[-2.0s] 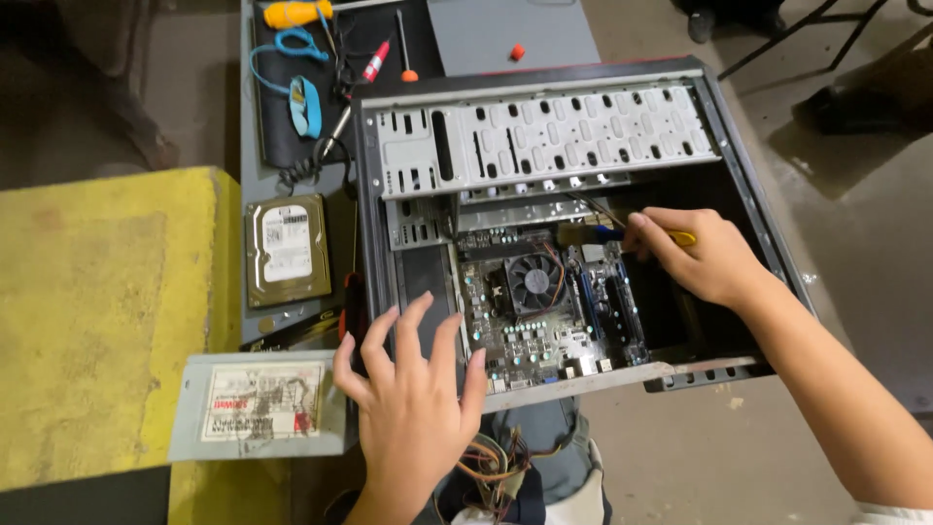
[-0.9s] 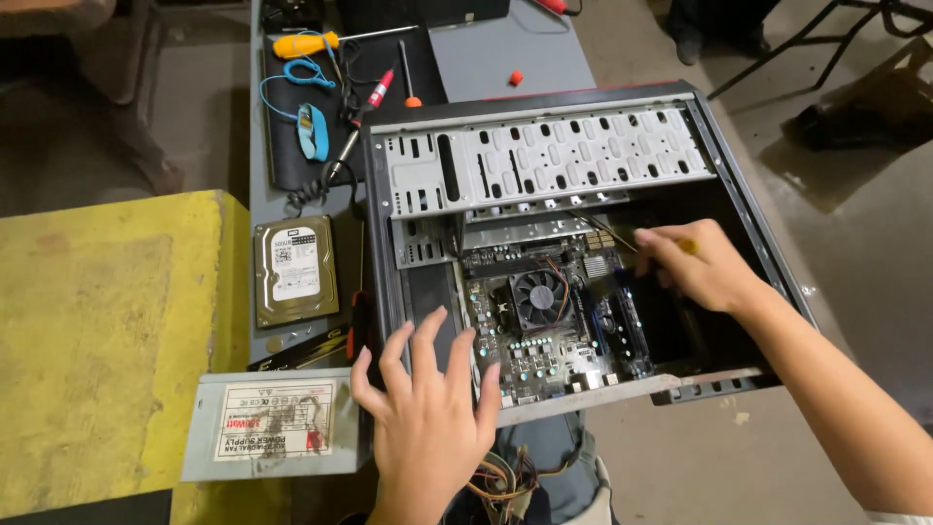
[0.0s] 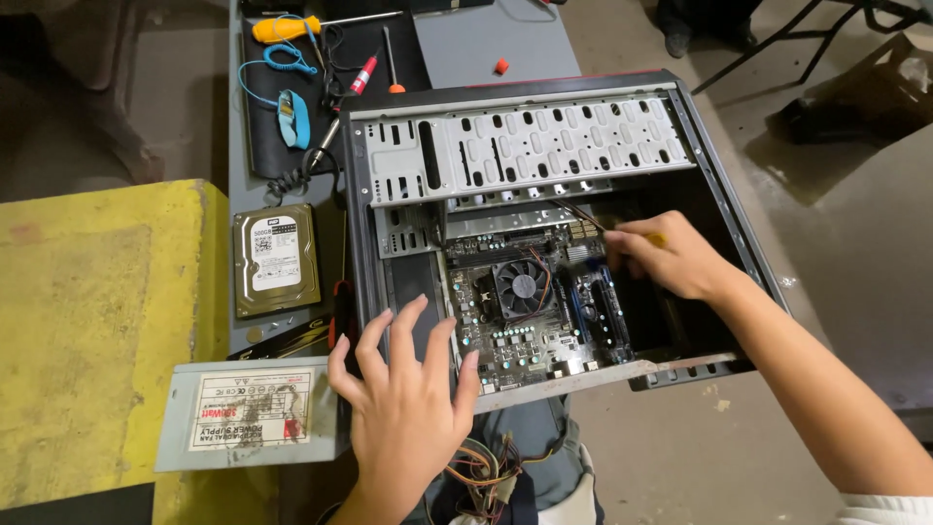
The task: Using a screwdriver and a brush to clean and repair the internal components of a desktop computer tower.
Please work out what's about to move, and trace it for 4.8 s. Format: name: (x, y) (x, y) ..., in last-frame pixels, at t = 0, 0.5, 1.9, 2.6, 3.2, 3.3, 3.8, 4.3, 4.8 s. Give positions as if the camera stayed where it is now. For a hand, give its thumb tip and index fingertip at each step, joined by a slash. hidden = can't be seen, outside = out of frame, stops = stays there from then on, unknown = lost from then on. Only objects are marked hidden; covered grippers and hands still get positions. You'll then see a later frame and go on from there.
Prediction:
paintbrush with blue and yellow handle: (609, 252) (613, 227) (634, 256) (611, 241) (632, 274) (617, 275) (477, 304) (518, 297) (757, 258)
left hand: (470, 354)/(446, 331) (469, 356)/(447, 334) (463, 354)/(445, 335) (462, 355)/(445, 338) (453, 355)/(442, 335) (422, 367)/(428, 343) (392, 363)/(410, 351) (387, 363)/(408, 356) (531, 325)/(565, 304)
right hand: (616, 229)/(615, 263) (624, 227)/(616, 256) (626, 234)/(638, 267) (616, 237)/(629, 266) (637, 240)/(657, 282) (627, 251)/(649, 287) (485, 321)/(492, 324) (530, 310)/(523, 325) (798, 286)/(771, 285)

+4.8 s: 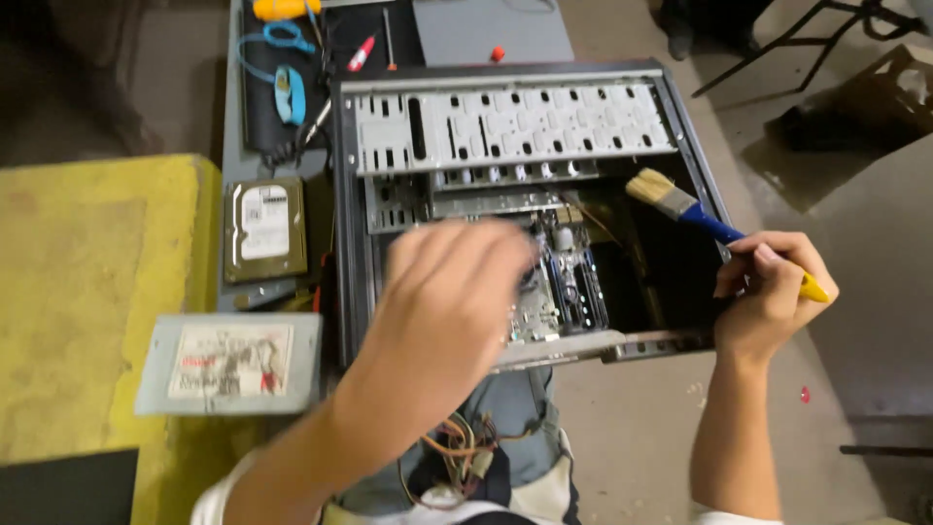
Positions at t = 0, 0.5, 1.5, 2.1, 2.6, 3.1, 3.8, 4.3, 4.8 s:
paintbrush with blue and yellow handle: (720, 230) (576, 215) (500, 190) (501, 191) (510, 183) (482, 208) (484, 213) (498, 204) (564, 191)
left hand: (497, 277)/(530, 257) (427, 291)/(441, 294) (423, 307)/(434, 312) (424, 304)/(436, 309) (424, 308)/(436, 311) (424, 308)/(433, 312) (426, 306)/(429, 316) (427, 305)/(431, 316) (428, 306)/(436, 312)
right hand: (757, 257)/(733, 257) (589, 233)/(571, 214) (509, 202)/(493, 182) (519, 201)/(505, 181) (523, 194)/(504, 182) (511, 219)/(496, 222) (504, 228)/(492, 225) (513, 224)/(511, 219) (556, 212)/(564, 211)

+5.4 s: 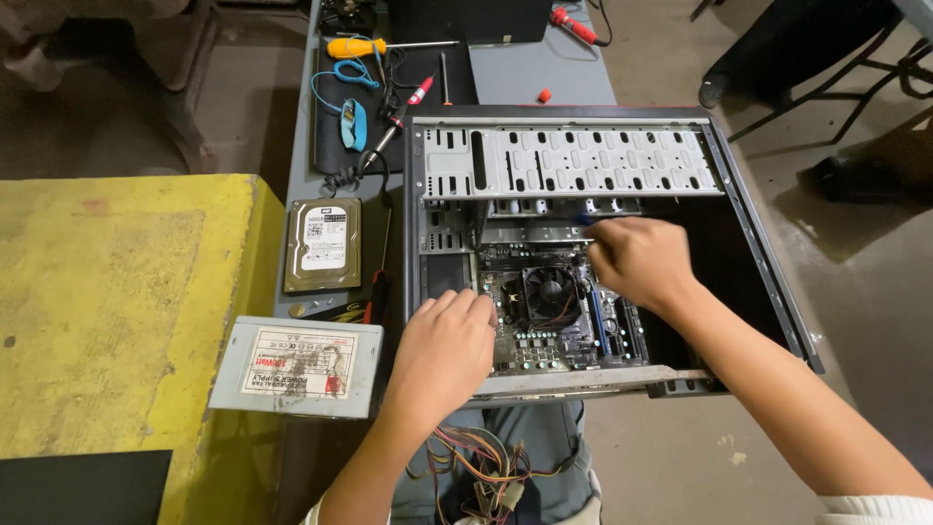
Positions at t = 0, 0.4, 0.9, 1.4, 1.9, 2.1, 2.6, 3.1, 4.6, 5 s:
paintbrush with blue and yellow handle: (592, 225) (596, 214) (531, 215) (546, 213) hidden hidden hidden hidden (664, 212) (665, 212)
right hand: (591, 245)/(588, 241) (594, 241)/(602, 235) (546, 236)/(544, 229) (568, 228)/(561, 220) (615, 225)/(617, 228) (594, 227)/(596, 227) (604, 228)/(606, 220) (606, 225)/(601, 212) (661, 207)/(659, 226) (664, 220)/(655, 226)

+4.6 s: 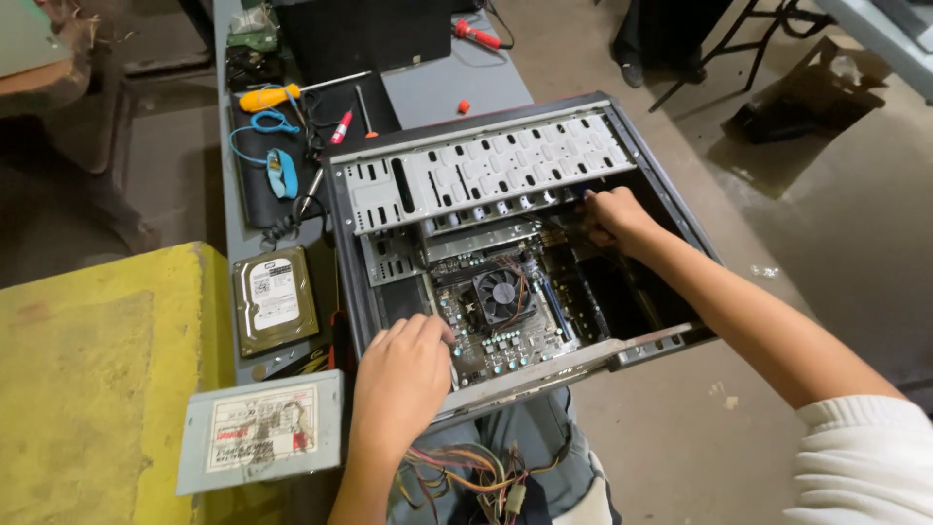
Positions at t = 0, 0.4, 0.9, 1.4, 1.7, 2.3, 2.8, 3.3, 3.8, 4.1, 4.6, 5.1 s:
paintbrush with blue and yellow handle: (590, 197) (591, 197) (594, 191) (573, 220) (576, 233) (592, 212) (594, 222) (591, 235) (594, 237) (600, 254) (619, 245) (614, 248)
right hand: (588, 193)/(589, 211) (592, 205)/(585, 212) (594, 194)/(586, 204) (601, 229)/(604, 221) (610, 242)/(616, 239) (602, 245)/(613, 236) (610, 245)/(607, 242) (613, 237)/(621, 228) (608, 242)/(619, 227) (612, 266)/(606, 253) (632, 253)/(621, 247) (635, 264)/(621, 248)

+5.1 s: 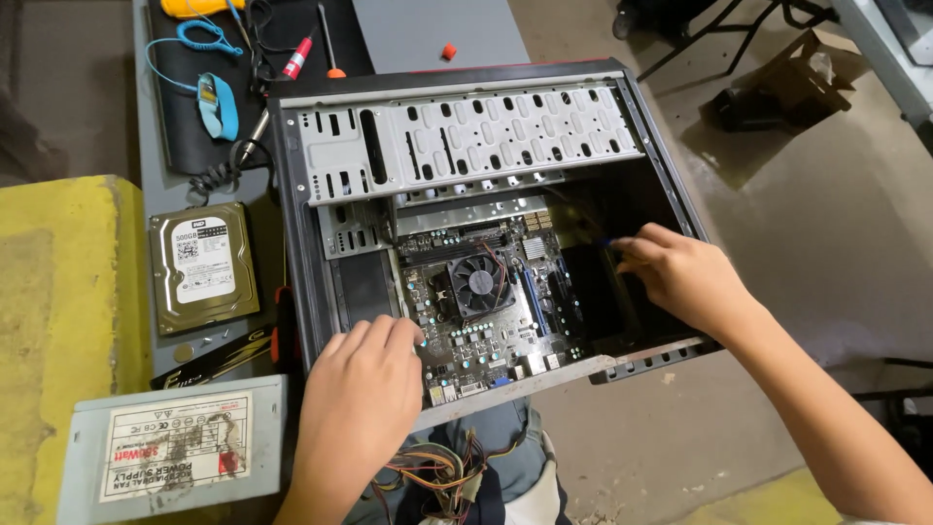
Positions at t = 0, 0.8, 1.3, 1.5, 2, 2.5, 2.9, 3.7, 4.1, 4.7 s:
paintbrush with blue and yellow handle: (609, 245) (622, 276) (628, 240) (644, 261) (633, 257) (612, 256) (612, 252) (618, 239) (623, 283) (617, 266)
right hand: (630, 266)/(617, 246) (628, 293)/(628, 287) (655, 252)/(636, 237) (663, 265)/(652, 257) (652, 261)/(640, 254) (635, 274)/(621, 262) (631, 260)/(618, 254) (625, 240)/(621, 238) (650, 296)/(625, 297) (635, 269)/(625, 267)

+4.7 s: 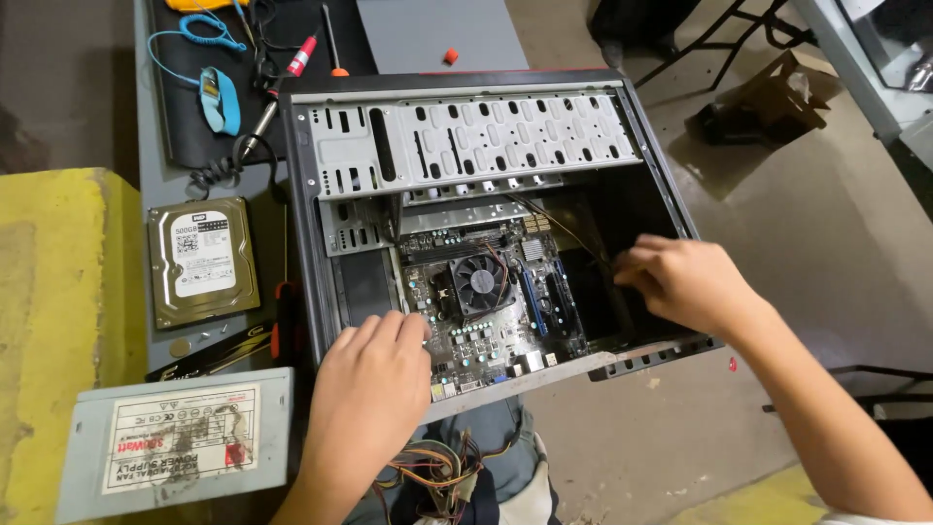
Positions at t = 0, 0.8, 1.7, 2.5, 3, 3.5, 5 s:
paintbrush with blue and yellow handle: (615, 267) (636, 258) (606, 249) (623, 287) (635, 299) (619, 268) (626, 307)
thin twisted case wire: (557, 223) (556, 210) hidden (612, 234) (615, 235) (612, 233) (605, 227)
left hand: (411, 346)/(419, 338) (580, 258)/(582, 256) (590, 237)/(593, 242) (584, 237)/(586, 241) (576, 239)/(590, 238) (578, 241)/(590, 240) (558, 240)/(578, 228)
right hand: (632, 270)/(623, 268) (638, 264)/(643, 258) (620, 271)/(623, 279) (616, 289)/(631, 292) (642, 304)/(628, 301) (641, 284)/(634, 282) (644, 304)/(637, 308)

